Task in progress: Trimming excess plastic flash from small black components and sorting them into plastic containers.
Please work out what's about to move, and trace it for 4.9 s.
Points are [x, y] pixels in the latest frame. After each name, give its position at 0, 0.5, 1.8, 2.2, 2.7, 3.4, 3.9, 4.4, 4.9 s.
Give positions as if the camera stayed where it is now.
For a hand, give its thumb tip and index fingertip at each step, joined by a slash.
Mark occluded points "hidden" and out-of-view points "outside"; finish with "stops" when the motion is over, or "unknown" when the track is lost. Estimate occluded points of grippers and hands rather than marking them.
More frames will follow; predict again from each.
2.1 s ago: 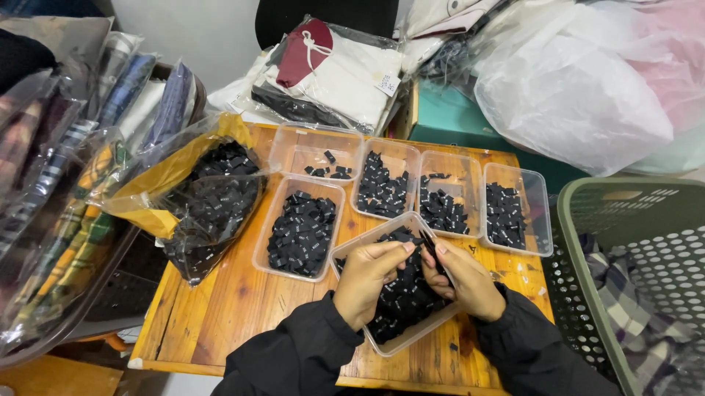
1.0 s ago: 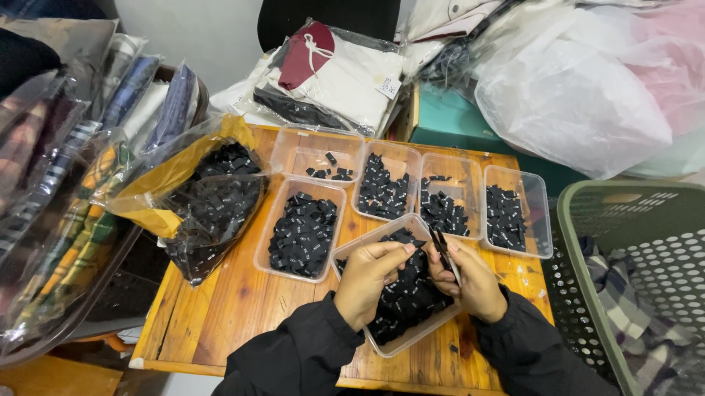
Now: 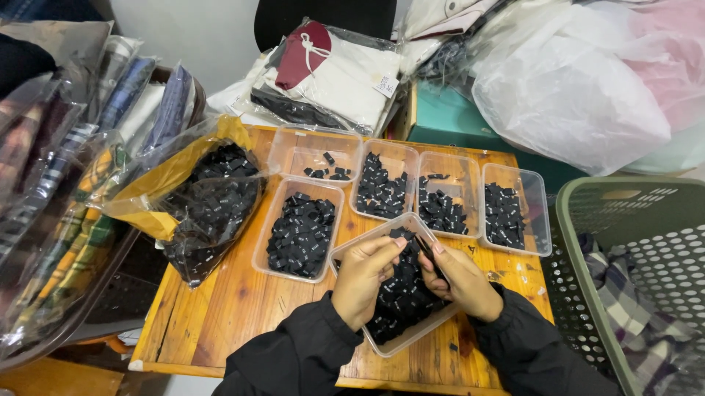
black thread snips: [428, 254] [428, 254] [429, 253] [429, 252] [430, 253] [429, 252] [431, 251] [443, 242] [437, 250]
small black tag: [408, 239] [408, 238] [410, 239] [411, 239] [412, 241] [413, 243] [412, 242] [418, 252] [412, 247]
left hand: [403, 241]/[406, 250] [404, 242]/[402, 258] [404, 243]/[402, 260] [405, 242]/[408, 254] [407, 244]/[408, 256] [408, 245]/[409, 255] [407, 246]/[404, 260] [414, 254]/[415, 255] [405, 247]/[409, 246]
right hand: [434, 245]/[429, 272] [432, 243]/[429, 271] [433, 243]/[431, 271] [435, 244]/[435, 272] [434, 242]/[434, 272] [434, 241]/[433, 271] [435, 241]/[436, 272] [426, 251]/[429, 257] [420, 259]/[425, 265]

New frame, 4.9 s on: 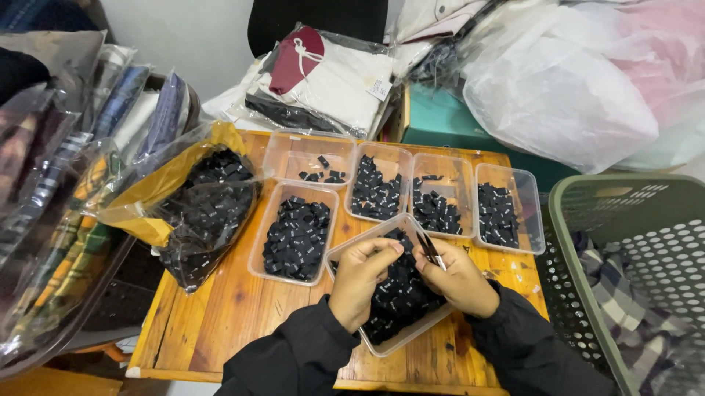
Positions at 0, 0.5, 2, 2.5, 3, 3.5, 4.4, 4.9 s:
black thread snips: [431, 251] [435, 241] [467, 231] [430, 269] [429, 270] [432, 269] [450, 247] [445, 248]
small black tag: hidden hidden [388, 265] [397, 269] [397, 269] [400, 270] [418, 259] [418, 259]
left hand: [399, 248]/[403, 247] [400, 249]/[403, 249] [344, 225]/[406, 224] [354, 227]/[410, 227] [365, 230]/[406, 227] [369, 231]/[401, 223] [416, 259]/[415, 255] [417, 265]/[417, 255]
right hand: [415, 260]/[420, 266] [424, 250]/[422, 255] [439, 228]/[435, 224] [406, 271]/[402, 267] [398, 275]/[396, 262] [402, 276]/[396, 262] [420, 258]/[421, 251] [417, 253]/[415, 246]

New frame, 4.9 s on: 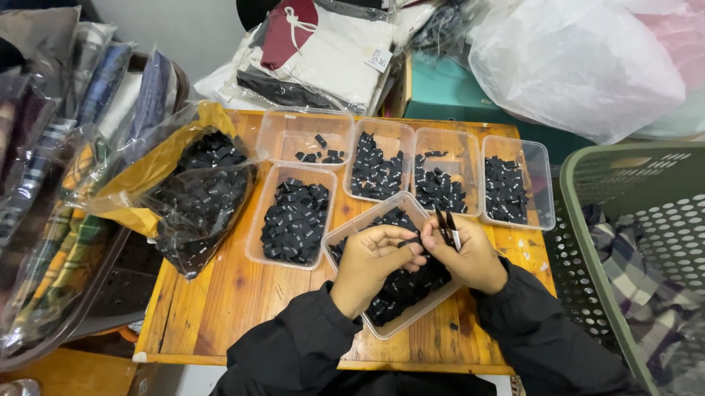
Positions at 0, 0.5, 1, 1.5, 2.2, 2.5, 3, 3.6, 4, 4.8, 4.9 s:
black thread snips: [447, 229] [427, 239] [422, 240] [422, 242] [438, 229] [442, 226] [437, 230] [445, 229] stops
left hand: [418, 248]/[417, 237] [404, 231]/[407, 223] [406, 232]/[409, 226] [407, 232]/[409, 226] [402, 238]/[402, 218] [393, 233]/[405, 222] [421, 247]/[418, 244] [408, 233]/[406, 229] [406, 233]/[405, 232] [407, 234]/[409, 232] [407, 233]/[411, 233]
right hand: [418, 235]/[416, 227] [429, 229]/[415, 250] [424, 226]/[417, 255] [425, 226]/[422, 257] [412, 233]/[410, 230] [423, 226]/[418, 226] [420, 230]/[412, 231] [416, 229]/[414, 224] stops

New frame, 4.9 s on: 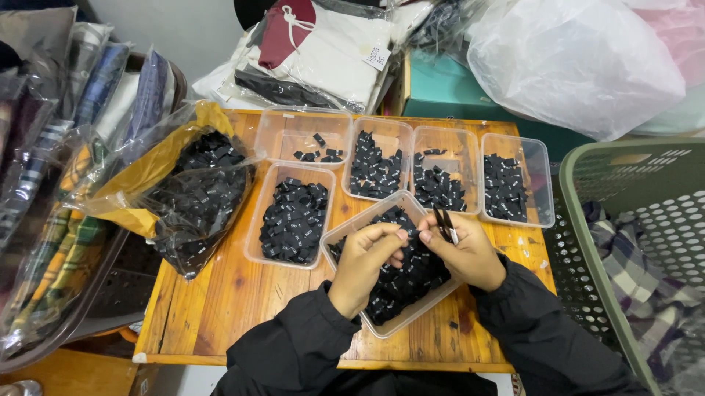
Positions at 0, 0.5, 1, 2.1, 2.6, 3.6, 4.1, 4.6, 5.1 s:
black thread snips: [445, 227] [447, 222] [420, 235] [423, 236] [426, 230] [421, 249] stops
left hand: [405, 232]/[410, 232] [412, 237]/[411, 232] [401, 225]/[405, 218] [412, 236]/[411, 231] [405, 230]/[408, 224] stops
right hand: [417, 226]/[414, 221] [422, 225]/[419, 223] [427, 226]/[414, 256] [430, 221]/[421, 256] [433, 222]/[413, 242] [421, 227]/[414, 261] [419, 225]/[413, 266] [410, 230]/[410, 269] [412, 228]/[413, 264]

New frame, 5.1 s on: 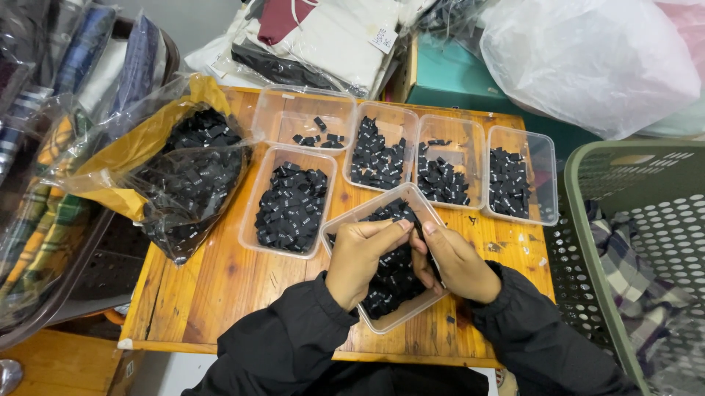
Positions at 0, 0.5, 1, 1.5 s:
right hand: [419, 222]/[419, 260] [422, 218]/[421, 262] [424, 222]/[422, 263] [433, 218]/[421, 256]

